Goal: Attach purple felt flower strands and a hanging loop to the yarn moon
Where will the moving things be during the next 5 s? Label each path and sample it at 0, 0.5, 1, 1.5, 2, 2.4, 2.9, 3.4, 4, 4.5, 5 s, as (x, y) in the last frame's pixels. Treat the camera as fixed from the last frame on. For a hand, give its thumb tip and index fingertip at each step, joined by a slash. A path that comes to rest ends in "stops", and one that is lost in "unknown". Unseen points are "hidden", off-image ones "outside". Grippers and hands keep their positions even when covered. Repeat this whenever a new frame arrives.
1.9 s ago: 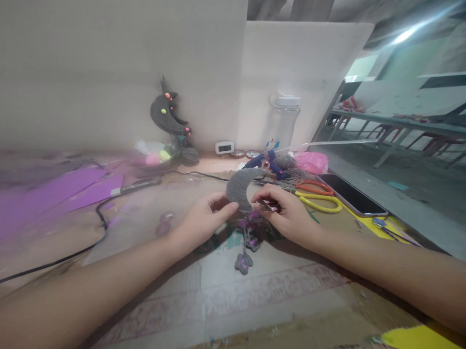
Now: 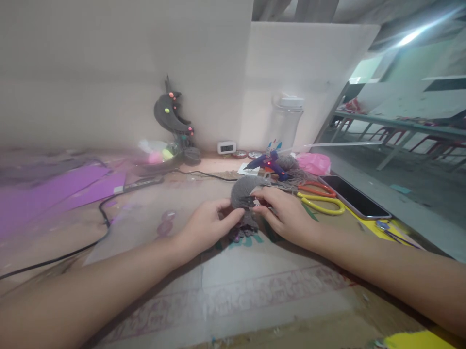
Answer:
grey yarn moon with purple flower strands: (241, 192) (243, 194) (243, 194) (234, 186) (229, 181) (230, 182) (230, 182) (228, 181) (230, 181) (231, 182) (222, 177)
left hand: (244, 211)/(242, 221) (244, 214)/(243, 227) (244, 214)/(241, 227) (238, 197)/(236, 211) (233, 191)/(232, 203) (233, 191)/(230, 205) (235, 193)/(232, 205) (234, 190)/(233, 202) (235, 193)/(234, 202) (236, 194)/(234, 203) (229, 186)/(229, 191)

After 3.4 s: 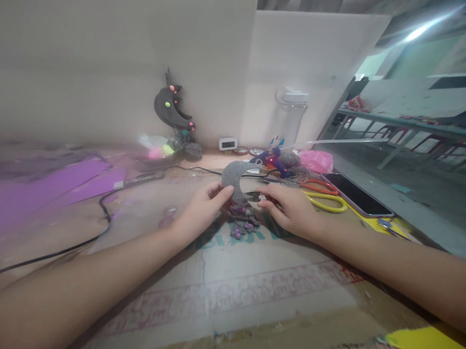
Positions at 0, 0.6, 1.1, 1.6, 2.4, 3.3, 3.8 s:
left hand: (237, 186)/(235, 198) (237, 189)/(236, 198) (238, 190)/(237, 199) (231, 182)/(231, 188) (231, 185)/(231, 190) stops
right hand: (261, 202)/(255, 194) (257, 208)/(252, 201) (257, 207)/(252, 203) (261, 203)/(255, 195) (258, 203)/(254, 197) (258, 204)/(254, 199) (258, 203)/(255, 201)

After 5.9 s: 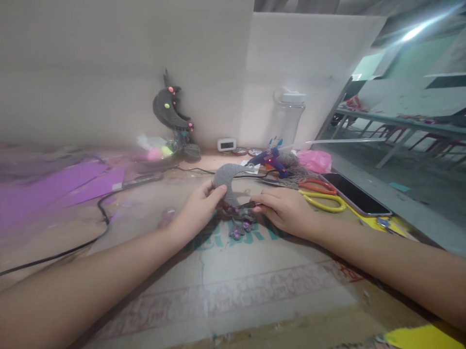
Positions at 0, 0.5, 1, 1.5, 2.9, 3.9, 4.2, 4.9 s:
grey yarn moon with purple flower strands: (223, 178) (223, 178) (223, 178) (224, 179) (223, 178) (226, 179) (234, 182) (240, 189)
small thread snips: (253, 205) (256, 203) (255, 205) (256, 203) (255, 204) (259, 198) (268, 185) (264, 213)
left hand: (230, 186)/(229, 192) (229, 185)/(227, 192) (230, 186)/(228, 193) (230, 186)/(228, 193) (230, 185)/(229, 191) (231, 186)/(231, 192) (241, 196)/(242, 193) (240, 196)/(241, 204)
right hand: (256, 206)/(251, 203) (256, 209)/(252, 201) (255, 210)/(251, 202) (257, 207)/(251, 201) (255, 210)/(251, 203) (259, 203)/(252, 198) (262, 192)/(257, 188) (260, 214)/(253, 217)

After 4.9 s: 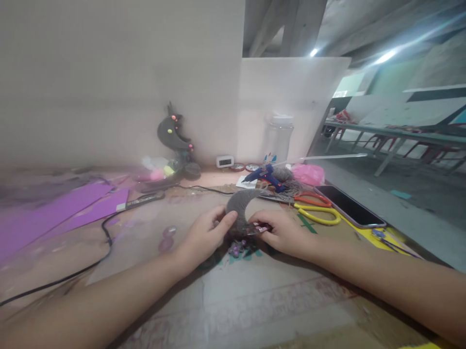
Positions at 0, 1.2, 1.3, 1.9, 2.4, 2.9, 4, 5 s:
grey yarn moon with purple flower strands: (237, 206) (237, 221) (237, 221) (232, 220) (234, 238) (229, 235) (232, 226) (243, 226)
small thread snips: (261, 228) (257, 209) (257, 209) (265, 205) (264, 213) (259, 206) (268, 198) (272, 206)
left hand: (237, 213)/(239, 220) (238, 226)/(240, 226) (238, 227)/(240, 227) (231, 214)/(234, 211) (242, 224)/(246, 222) (235, 215)/(241, 213) (237, 217)/(240, 208) (243, 223)/(242, 232)
right hand: (258, 230)/(251, 232) (257, 216)/(255, 210) (257, 216)/(255, 211) (262, 207)/(259, 201) (254, 215)/(251, 211) (258, 211)/(254, 202) (260, 202)/(258, 200) (259, 207)/(262, 217)

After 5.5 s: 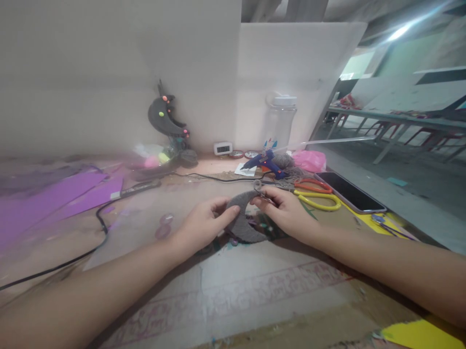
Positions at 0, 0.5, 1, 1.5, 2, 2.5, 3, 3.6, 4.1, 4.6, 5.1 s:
left hand: (241, 207)/(245, 210) (236, 204)/(241, 202) (235, 202)/(239, 202) (238, 206)/(243, 205) (239, 209)/(244, 207) (241, 211)/(245, 209) (240, 207)/(244, 205) (239, 207)/(245, 204) (240, 208)/(246, 206) (235, 200)/(239, 200) (239, 207)/(246, 204)
right hand: (255, 198)/(256, 207) (256, 204)/(249, 192) (259, 206)/(248, 197) (256, 205)/(250, 197) (256, 203)/(251, 197) (256, 202)/(252, 198) (257, 200)/(252, 192) (256, 202)/(252, 196) (256, 202)/(251, 198) (256, 200)/(254, 190) (255, 201)/(252, 193)

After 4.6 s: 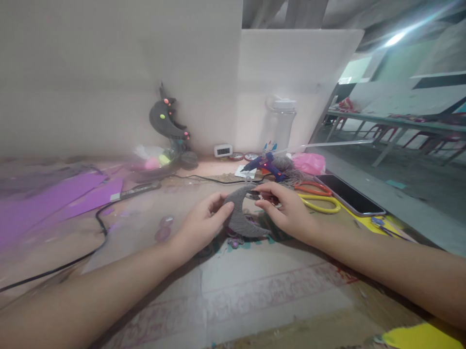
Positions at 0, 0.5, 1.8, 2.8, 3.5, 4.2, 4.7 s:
grey yarn moon with purple flower strands: (236, 211) (240, 215) (243, 218) (238, 193) (242, 195) (243, 198) (219, 177)
small thread snips: (261, 196) (264, 198) (261, 202) (265, 208) (263, 209) (259, 206) (257, 188)
left hand: (236, 203)/(239, 202) (239, 209)/(246, 206) (241, 214)/(249, 209) (242, 211)/(239, 216) (237, 207)/(238, 211) (240, 215)/(235, 227) (218, 185)/(217, 192)
right hand: (256, 202)/(254, 192) (255, 204)/(252, 195) (254, 205)/(251, 199) (250, 210)/(257, 218) (249, 212)/(252, 213) (255, 212)/(247, 203) (256, 193)/(253, 186)

